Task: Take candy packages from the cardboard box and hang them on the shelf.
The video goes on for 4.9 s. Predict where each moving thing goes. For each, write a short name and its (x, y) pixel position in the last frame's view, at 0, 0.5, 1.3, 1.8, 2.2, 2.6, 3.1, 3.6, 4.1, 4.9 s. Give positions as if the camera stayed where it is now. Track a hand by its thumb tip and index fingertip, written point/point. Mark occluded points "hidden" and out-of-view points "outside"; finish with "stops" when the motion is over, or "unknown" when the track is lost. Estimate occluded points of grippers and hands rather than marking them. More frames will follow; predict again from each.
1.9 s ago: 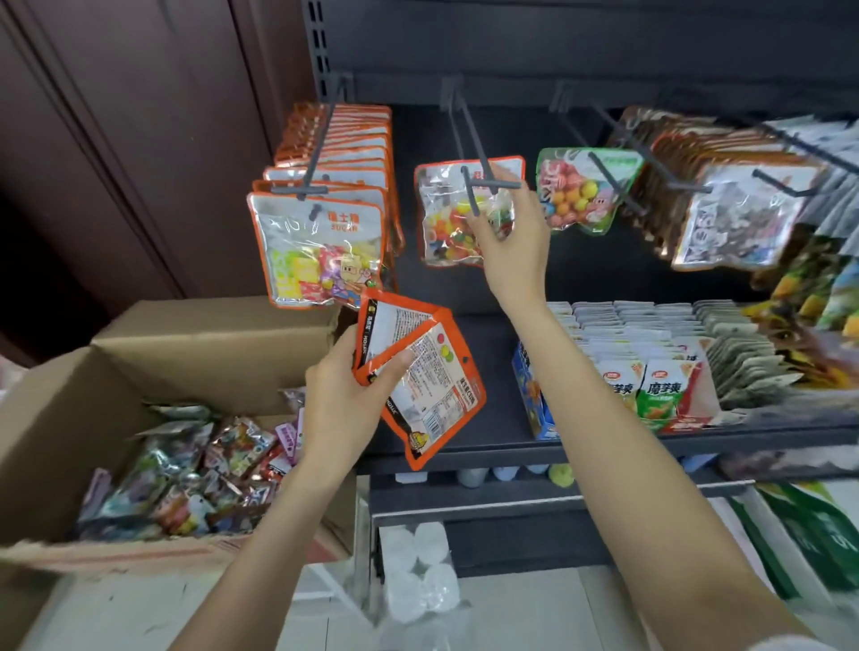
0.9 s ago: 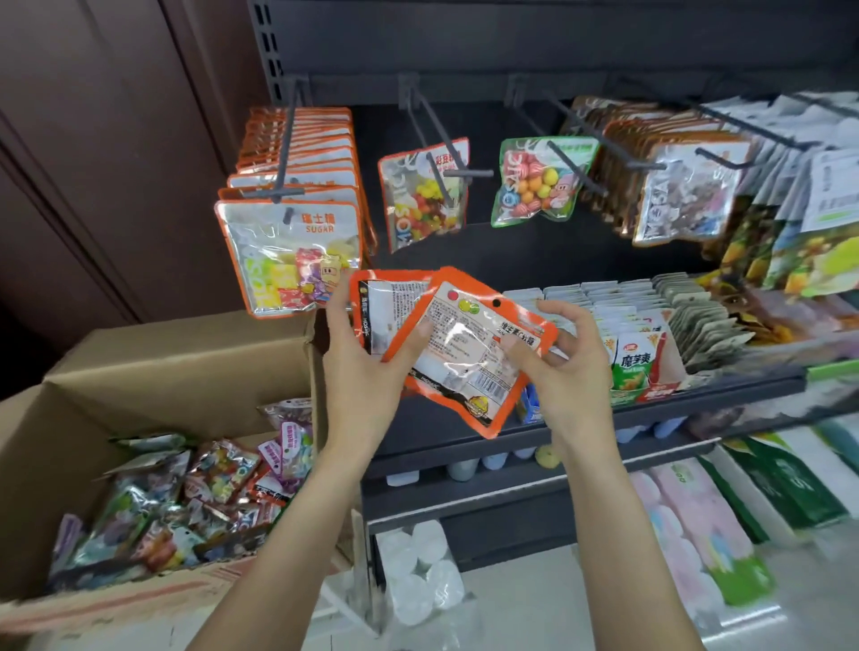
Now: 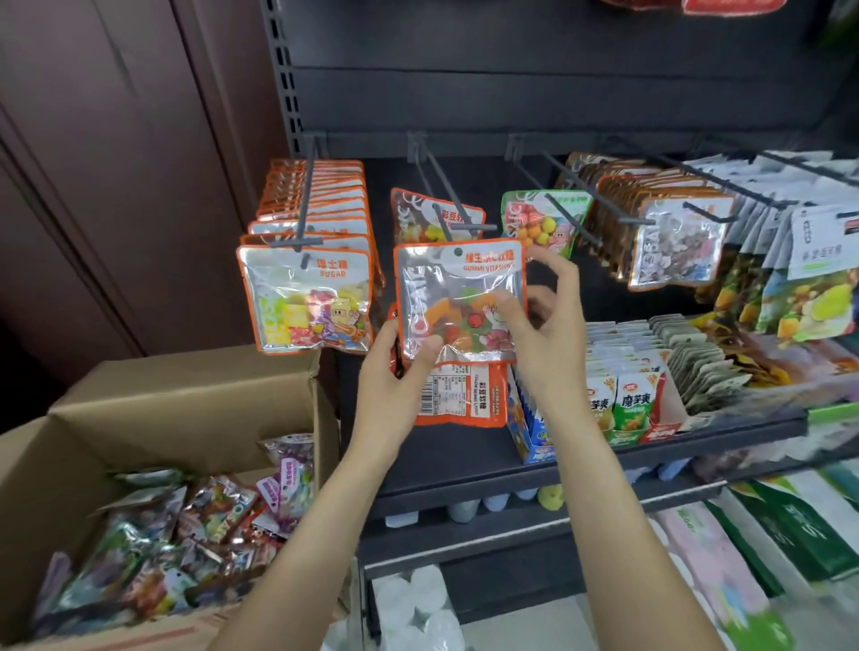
orange-edged vitamin gummy pack: (460, 301) (452, 295) (448, 232) (448, 232) (448, 232) (448, 232) hidden hidden hidden hidden
orange-edged color beans candy pack: (454, 383) (448, 372) (458, 320) (530, 345) (477, 298) (457, 292) (442, 243) stops
left hand: (440, 333)/(434, 318) (437, 328)/(407, 306) (447, 331)/(457, 317) (505, 364)/(514, 349) (441, 299)/(427, 254) (445, 302)/(407, 253) (442, 265)/(392, 210) (476, 364)/(467, 317) (145, 485)/(157, 468) (192, 542)/(214, 505)
right hand: (498, 290)/(525, 254) (486, 280)/(481, 243) (559, 322)/(528, 321) (548, 316)/(547, 318) (500, 256)/(496, 256) (480, 250)/(479, 252) (463, 209)/(479, 205) (495, 314)/(482, 312) (219, 487)/(210, 483) (246, 547)/(258, 537)

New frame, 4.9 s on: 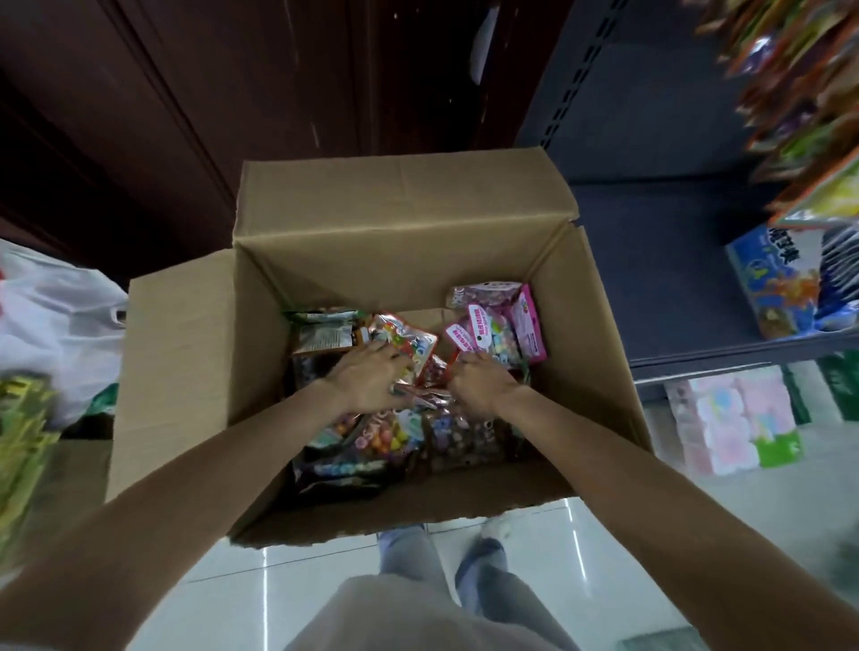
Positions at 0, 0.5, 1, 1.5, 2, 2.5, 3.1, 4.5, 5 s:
silver stone candy pack: hidden hidden (456, 363) (550, 328) (586, 353) outside outside outside outside
orange-edged color beans candy pack: hidden hidden hidden (422, 209) (563, 257) outside outside outside outside
orange-edged color beans candy pack: (400, 345) (403, 351) (404, 348) (430, 288) (529, 369) outside outside outside outside
left hand: (416, 395)/(413, 354) (404, 376)/(417, 328) (411, 385)/(412, 377) (391, 260)/(389, 267) (510, 339)/(504, 348) outside outside outside outside
right hand: (457, 397)/(458, 385) (454, 413)/(444, 368) (464, 394)/(452, 382) (575, 304)/(565, 300) (624, 341)/(630, 317) outside outside outside outside

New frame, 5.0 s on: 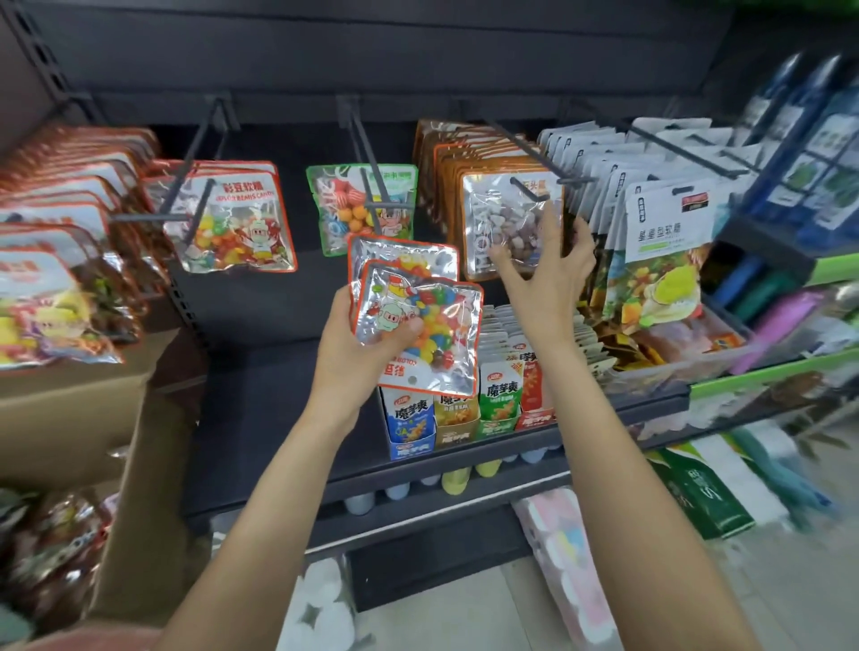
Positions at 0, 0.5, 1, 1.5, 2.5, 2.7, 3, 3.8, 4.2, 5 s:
orange-edged color beans candy pack: (403, 266) (407, 282) (300, 306) (181, 302) (180, 304) (161, 290) (139, 324) (134, 258) (119, 255) (140, 255)
orange-edged color beans candy pack: (419, 328) (424, 360) (383, 375) (303, 379) (304, 336) (277, 335) (274, 339) (262, 322) (257, 322) (267, 315)
left hand: (420, 322)/(388, 286) (413, 337)/(391, 299) (302, 328)/(307, 305) (228, 323)/(218, 296) (210, 301)/(221, 289) (192, 290)/(194, 281) (221, 301)/(223, 282) (154, 257)/(133, 211) (145, 261)/(139, 222) (178, 267)/(158, 217)
right hand: (497, 245)/(548, 206) (426, 359)/(462, 278) (396, 375)/(408, 318) (331, 360)/(349, 338) (327, 309)/(325, 296) (299, 303)/(302, 287) (300, 308)/(295, 292) (287, 291)/(283, 281) (281, 287)/(277, 278) (292, 286)/(288, 277)

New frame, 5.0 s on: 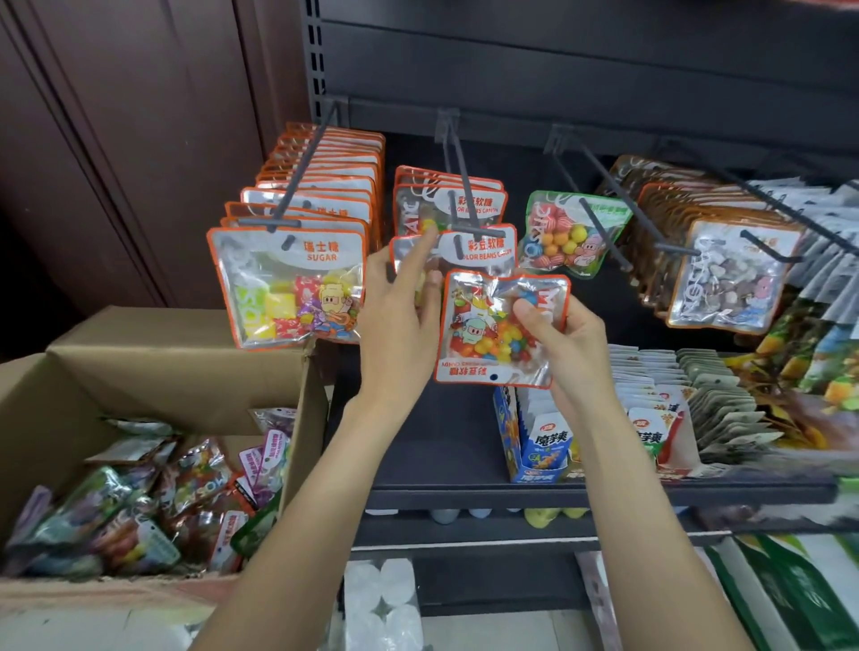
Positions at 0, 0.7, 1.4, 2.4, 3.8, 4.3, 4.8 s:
orange-edged color beans candy pack: (456, 262) (455, 222) (455, 222) (455, 222) hidden hidden hidden
orange-edged color beans candy pack: (501, 329) (516, 382) (511, 338) (457, 266) (451, 244) stops
green-edged candy ball pack: hidden hidden hidden hidden (267, 539) (267, 539) (213, 529)
green-edged candy ball pack: hidden hidden hidden hidden hidden (164, 541) (138, 555)
left hand: (431, 269)/(425, 222) (507, 370)/(496, 276) (472, 356)/(430, 308) (467, 298)/(431, 215) (71, 498)/(106, 466) unknown
right hand: (515, 303)/(514, 294) (498, 363)/(509, 356) (556, 309)/(559, 305) (484, 253)/(484, 224) (189, 489)/(185, 482) (249, 527)/(266, 519) (206, 498)/(211, 491)

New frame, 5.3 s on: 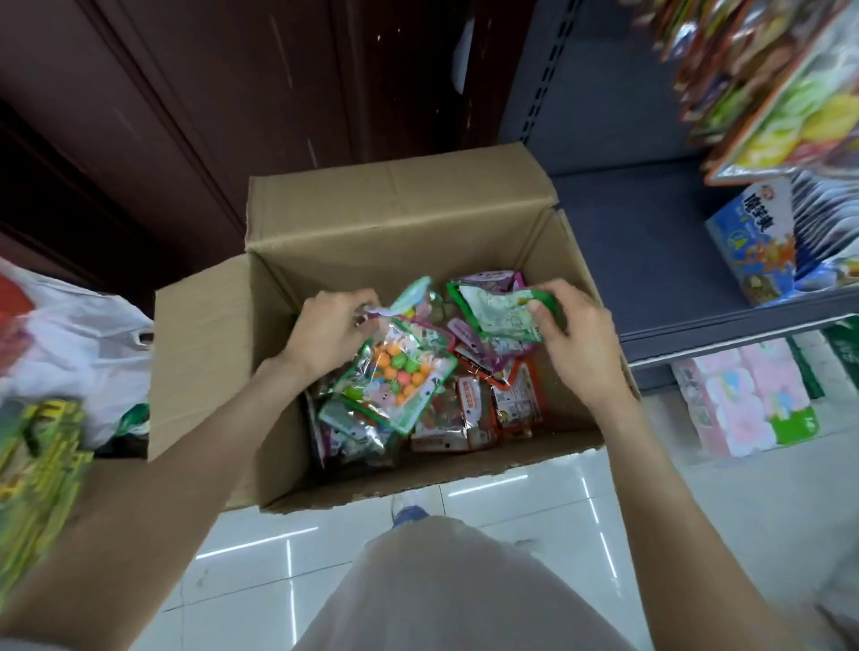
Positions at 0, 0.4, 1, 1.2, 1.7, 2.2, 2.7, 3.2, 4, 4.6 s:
green-edged candy ball pack: (505, 311) (487, 296) (645, 340) (789, 410) outside outside outside outside outside outside
green-edged candy ball pack: (396, 375) (420, 311) (540, 342) (649, 396) outside outside outside outside outside outside
pink-edged pastel candy pack: (409, 326) (416, 263) (526, 312) (655, 372) outside outside outside outside outside outside
green-edged candy ball pack: (409, 301) (391, 242) (541, 266) (678, 329) outside outside outside hidden hidden hidden
left hand: (383, 317)/(375, 310) (398, 279)/(394, 267) (613, 352)/(560, 301) (721, 396)/(704, 372) outside outside outside outside outside outside
right hand: (531, 300)/(530, 295) (524, 268)/(504, 263) (671, 292)/(661, 292) (824, 351)/(809, 355) outside outside outside outside outside outside

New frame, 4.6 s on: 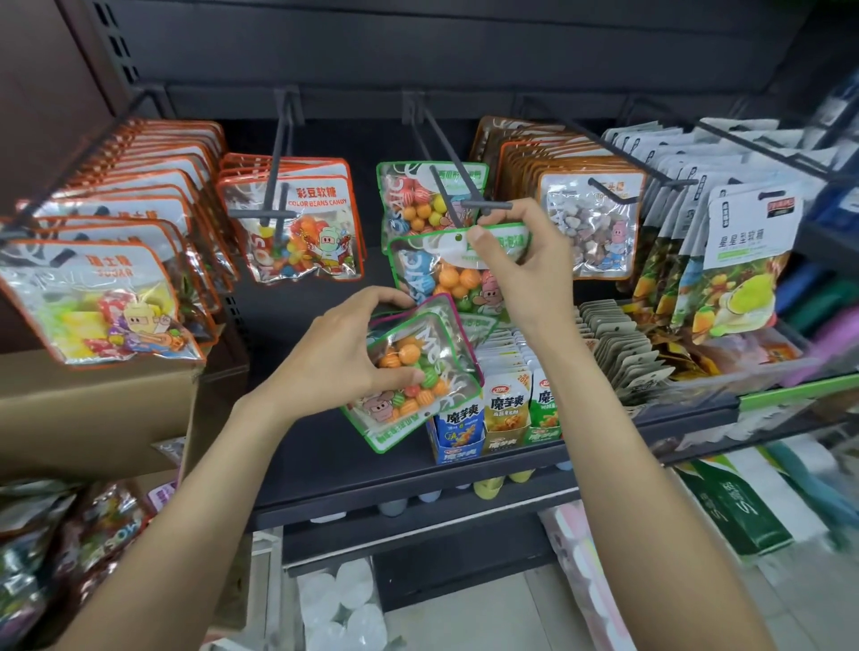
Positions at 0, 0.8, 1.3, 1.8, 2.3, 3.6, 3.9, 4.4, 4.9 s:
green-edged candy ball pack: (456, 273) (431, 208) (433, 211) (433, 211) (433, 211) (433, 211) hidden hidden hidden
green-edged candy ball pack: (412, 376) (405, 327) (427, 351) (450, 385) (532, 352) (453, 273) (430, 220) stops
pink-edged pastel candy pack: (440, 329) (419, 294) (436, 283) (415, 302) (378, 341) (402, 368) (375, 342) (405, 360) (348, 339)
green-edged candy ball pack: hidden (429, 274) (451, 263) (451, 274) (410, 308) hidden (332, 386) (470, 329) (496, 346)
left hand: (427, 376)/(416, 303) (416, 320)/(387, 263) (425, 334)/(401, 295) (401, 323)/(399, 306) (376, 327)/(353, 275) (411, 343)/(416, 240) (377, 325)/(364, 250) (399, 353)/(393, 301) (330, 325)/(297, 288)
right hand: (474, 222)/(485, 224) (458, 192)/(463, 180) (447, 358)/(479, 337) (470, 375)/(477, 358) (558, 319)/(555, 301) (468, 219)/(465, 217) (455, 184)/(454, 177) (456, 315)/(448, 301) (548, 351)/(543, 340)

